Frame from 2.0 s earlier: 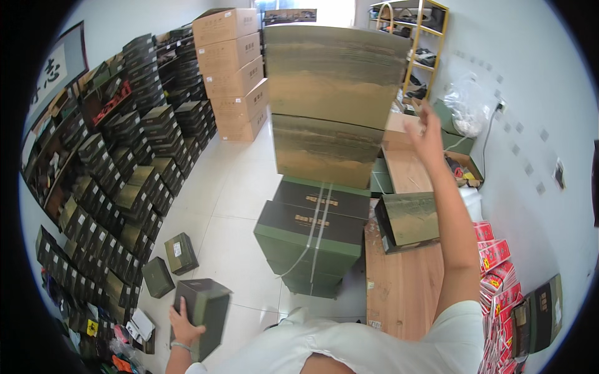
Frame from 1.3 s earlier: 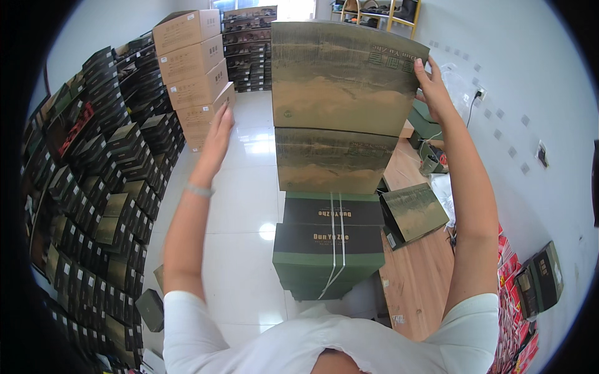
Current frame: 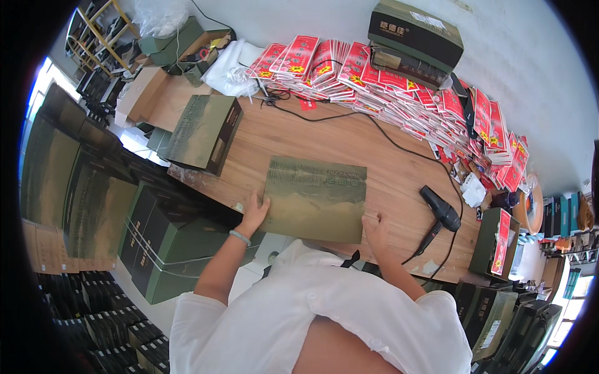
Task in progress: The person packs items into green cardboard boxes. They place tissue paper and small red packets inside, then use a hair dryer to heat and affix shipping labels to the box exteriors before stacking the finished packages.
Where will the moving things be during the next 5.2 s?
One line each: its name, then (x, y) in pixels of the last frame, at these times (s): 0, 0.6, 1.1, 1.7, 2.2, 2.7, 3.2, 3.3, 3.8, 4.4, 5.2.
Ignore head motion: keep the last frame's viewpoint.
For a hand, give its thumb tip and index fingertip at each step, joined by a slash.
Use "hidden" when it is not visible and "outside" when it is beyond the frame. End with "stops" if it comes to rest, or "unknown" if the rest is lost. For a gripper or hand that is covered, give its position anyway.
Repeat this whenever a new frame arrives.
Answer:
green shoebox with hinged landscape-print lid: (314, 199) (317, 185) (331, 185) (333, 175) (334, 169) (307, 179) (292, 170) (291, 167) (299, 161) (293, 167) (293, 167)
black hair dryer: (443, 213) (443, 213) (443, 213) (443, 213) (443, 213) (443, 213) (443, 213) (442, 213) (468, 195) (462, 190) (462, 190)
green shoebox lid with shipping label: hidden hidden hidden hidden hidden (415, 306) (415, 306) (415, 306) (415, 306) (411, 306) (406, 323)
left hand: (269, 200)/(263, 187) (302, 200)/(285, 200) (276, 171)/(279, 176) (261, 161)/(276, 173) (280, 187)/(283, 180) (252, 194)/(253, 186) (249, 184)/(241, 167) (267, 194)/(263, 176) (339, 230)/(345, 208) (404, 290)/(407, 283) (412, 305)/(416, 291)
right hand: (363, 219)/(373, 213) (350, 207)/(367, 188) (370, 197)/(378, 186) (386, 204)/(372, 202) (417, 162)/(403, 148) (330, 158)/(344, 148) (412, 246)/(425, 233) (413, 249)/(422, 234) (441, 241)/(455, 240) (374, 331)/(365, 324) (367, 343)/(368, 333)

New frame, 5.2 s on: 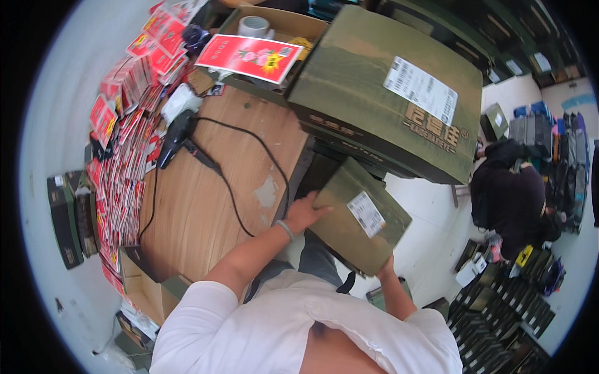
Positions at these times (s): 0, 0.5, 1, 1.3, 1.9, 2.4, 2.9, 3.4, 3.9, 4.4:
green shoebox lid with shipping label: (360, 216) (275, 244) (176, 246) (175, 246) (173, 221) (153, 235) (148, 311) (322, 373) outside hidden
green shoebox base with brown interior: hidden hidden (208, 263) (207, 260) hidden hidden hidden (172, 311) (172, 311) (152, 251)
left hand: (331, 209)/(318, 193) (228, 254)/(214, 234) (187, 274)/(184, 274) (159, 251)/(148, 248) (183, 263)/(195, 267) (166, 273)/(175, 265) (188, 339)/(181, 328) (353, 366)/(347, 355) (294, 348)/(295, 340) (193, 274)/(185, 268)
right hand: (389, 245)/(376, 240) (364, 239)/(348, 235) (213, 195)/(228, 192) (212, 253)/(235, 233) (185, 165)/(189, 143) (179, 179)/(194, 171) (140, 215)/(144, 212) (140, 283)/(142, 278) (149, 231)/(147, 223) (206, 215)/(190, 202)

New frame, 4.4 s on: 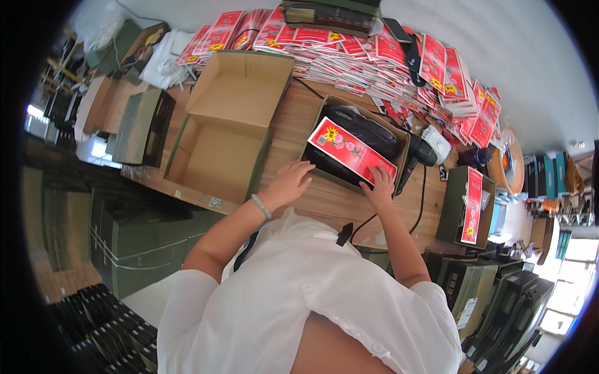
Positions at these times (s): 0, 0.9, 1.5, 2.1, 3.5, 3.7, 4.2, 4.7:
white patterned tissue paper: hidden (354, 108) (437, 49) (347, 67) (237, 113) (241, 116) (235, 132) (240, 133)
left hand: (309, 179)/(312, 166) (315, 182)/(317, 174) (333, 120)/(317, 108) (219, 132)/(222, 131) (201, 163)/(199, 161) (203, 165)/(201, 160) (217, 179)/(217, 152) (213, 193)/(221, 158)
right hand: (362, 183)/(374, 167) (367, 104)/(369, 102) unknown

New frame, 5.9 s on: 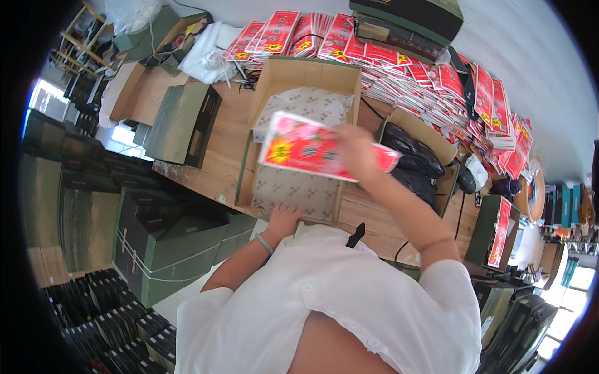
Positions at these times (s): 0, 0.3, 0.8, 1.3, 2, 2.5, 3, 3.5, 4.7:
red printed packet: (323, 150) (296, 169) (294, 179) (294, 174) stops
black sneaker: (413, 184) (413, 184) (413, 184) (395, 181) (417, 157) (288, 197) (294, 197) (294, 199) (297, 203)
black sneaker: (414, 151) (414, 151) (414, 151) (414, 151) (414, 151) (414, 151) (414, 151) (414, 151) (414, 132)
left hand: (296, 220)/(302, 214) (272, 221)/(282, 210) (359, 335)/(436, 298) outside (286, 203)/(283, 190) (251, 197)/(238, 186) (262, 196)/(263, 187) (269, 197)/(268, 185) (271, 193)/(271, 180)
right hand: (339, 142)/(336, 138) (288, 156)/(288, 155) (327, 172)/(327, 160) (405, 205)/(418, 175) (414, 185)/(442, 165) (294, 212)/(290, 181) (290, 215)/(286, 185) (286, 216)/(287, 185) (421, 162)/(448, 152)

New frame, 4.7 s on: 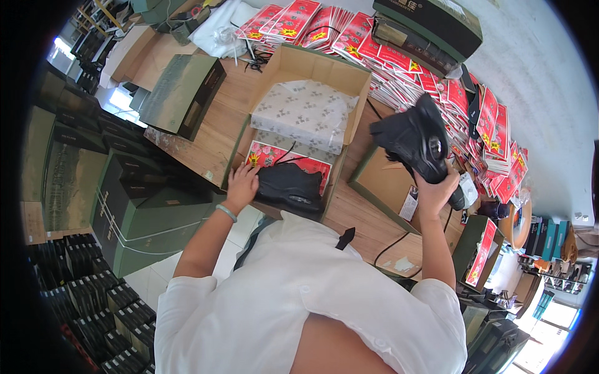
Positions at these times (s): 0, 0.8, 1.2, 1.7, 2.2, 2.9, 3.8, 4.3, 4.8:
white patterned tissue paper: (302, 117) (302, 117) (302, 117) (311, 110) (305, 101) (309, 110) stops
black sneaker: (415, 138) (275, 149) (274, 155) (272, 152) (279, 138) (283, 142) (285, 146) (293, 150) (293, 150)
left hand: (260, 177)/(262, 163) (261, 143)/(278, 141) (253, 134)/(269, 138) (295, 122)/(300, 115) (278, 74)/(287, 73) (280, 159)/(278, 154) (259, 171)/(260, 166) (256, 172)/(261, 162) (271, 185)/(274, 175)
right hand: (416, 169)/(445, 163) (303, 172)/(314, 146) (301, 175)/(308, 145) (301, 176)/(308, 146) (306, 165)/(310, 136) (304, 161)/(310, 136) (303, 165)/(305, 140) (352, 164)/(363, 154) (394, 204)/(417, 202)

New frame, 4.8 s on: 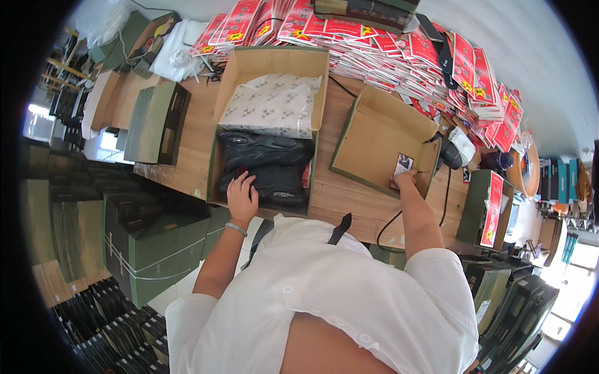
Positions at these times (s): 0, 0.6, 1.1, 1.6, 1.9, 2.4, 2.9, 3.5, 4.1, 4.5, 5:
white patterned tissue paper: (271, 107) (271, 107) (271, 107) (271, 107) (273, 104) (286, 115) (257, 100) (262, 167) (268, 170) (264, 172) (269, 163)
small printed card: (403, 166) (405, 165) (350, 131) (255, 126) hidden hidden hidden hidden hidden hidden hidden
left hand: (253, 188)/(253, 178) (244, 193)/(247, 183) (226, 194)/(226, 184) (225, 153)/(226, 140) (234, 120)/(234, 107) (255, 95)/(256, 89) (214, 87)/(217, 87) (219, 203)/(224, 198) (224, 207)/(228, 204) (226, 208)/(229, 197) (251, 207)/(246, 203)
right hand: (389, 176)/(413, 170) (396, 174)/(419, 173) (365, 145)/(365, 138) (279, 132)/(278, 132) (278, 125)/(282, 121) (310, 95)/(322, 86) (294, 91)/(299, 93) (312, 196)/(305, 195) (321, 201)/(314, 200) (305, 195)/(299, 191) (287, 208)/(299, 208)

